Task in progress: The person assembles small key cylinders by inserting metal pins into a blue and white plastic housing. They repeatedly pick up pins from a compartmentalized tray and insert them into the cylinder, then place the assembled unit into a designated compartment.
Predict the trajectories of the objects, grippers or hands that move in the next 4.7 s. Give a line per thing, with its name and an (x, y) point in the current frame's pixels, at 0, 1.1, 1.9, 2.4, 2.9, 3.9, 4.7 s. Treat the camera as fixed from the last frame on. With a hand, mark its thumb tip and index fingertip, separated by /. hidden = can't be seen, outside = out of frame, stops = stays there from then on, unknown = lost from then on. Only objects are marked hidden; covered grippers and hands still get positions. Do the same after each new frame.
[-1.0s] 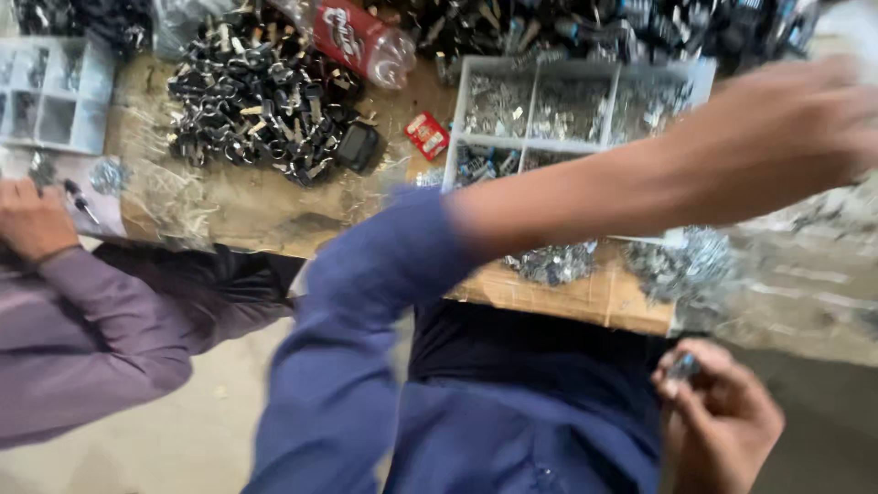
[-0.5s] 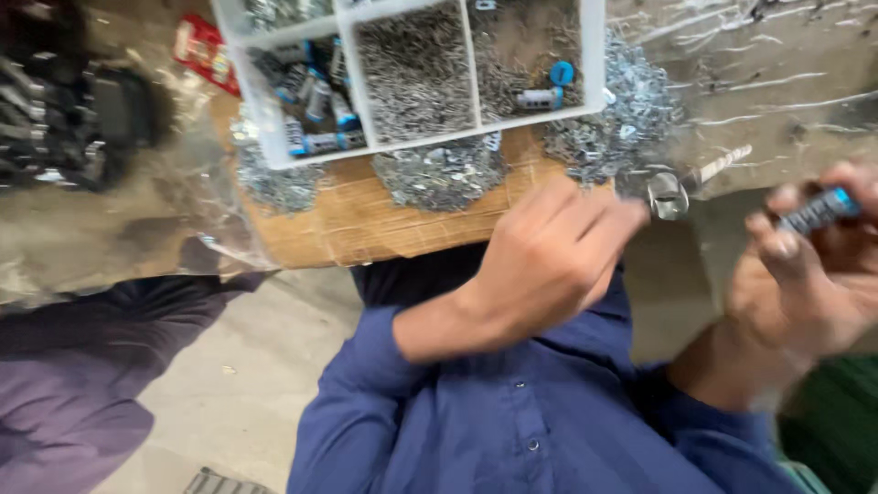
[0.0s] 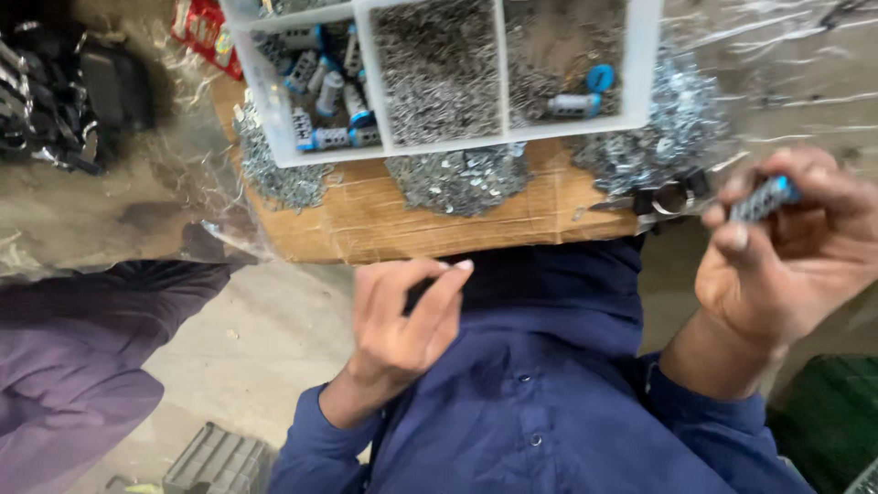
blue and grey lock cylinder: (763, 200) (512, 297) (547, 290) (555, 320) (589, 292) (476, 283) (497, 274)
left hand: (455, 263)/(464, 244) (401, 248)/(357, 192) (517, 300)/(536, 284) (556, 324)/(549, 302) (500, 278)/(506, 267) (392, 252)/(379, 218) (446, 299)/(441, 297)
right hand: (714, 221)/(788, 182) (508, 314)/(513, 284) (539, 308)/(551, 267) (552, 337)/(565, 296) (580, 309)/(600, 274) (477, 305)/(472, 266) (497, 296)/(504, 253)

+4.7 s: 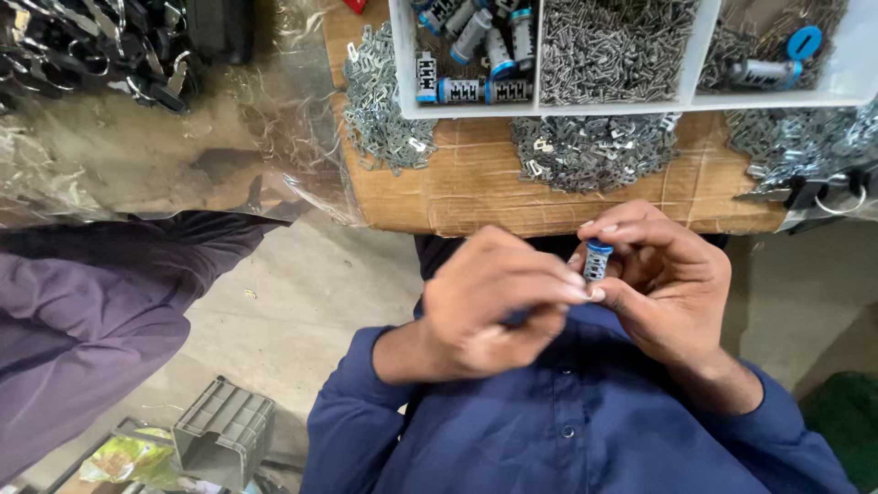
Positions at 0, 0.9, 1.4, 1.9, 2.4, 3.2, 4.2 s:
blue and grey lock cylinder: (595, 262) (551, 317) (591, 263) (548, 302) (595, 281) (604, 268) (574, 320)
small metal lock wafer: hidden hidden hidden hidden (471, 216) (475, 241) hidden
left hand: (552, 286)/(561, 284) (550, 309)/(542, 270) (503, 255)/(506, 248) (532, 301)/(528, 260) (475, 221)/(472, 194) (481, 242)/(482, 237) (568, 311)/(588, 298)
right hand: (592, 287)/(609, 241) (561, 319)/(555, 278) (586, 287)/(599, 243) (561, 309)/(557, 272) (589, 302)/(599, 261) (597, 286)/(611, 242) (583, 325)/(585, 288)

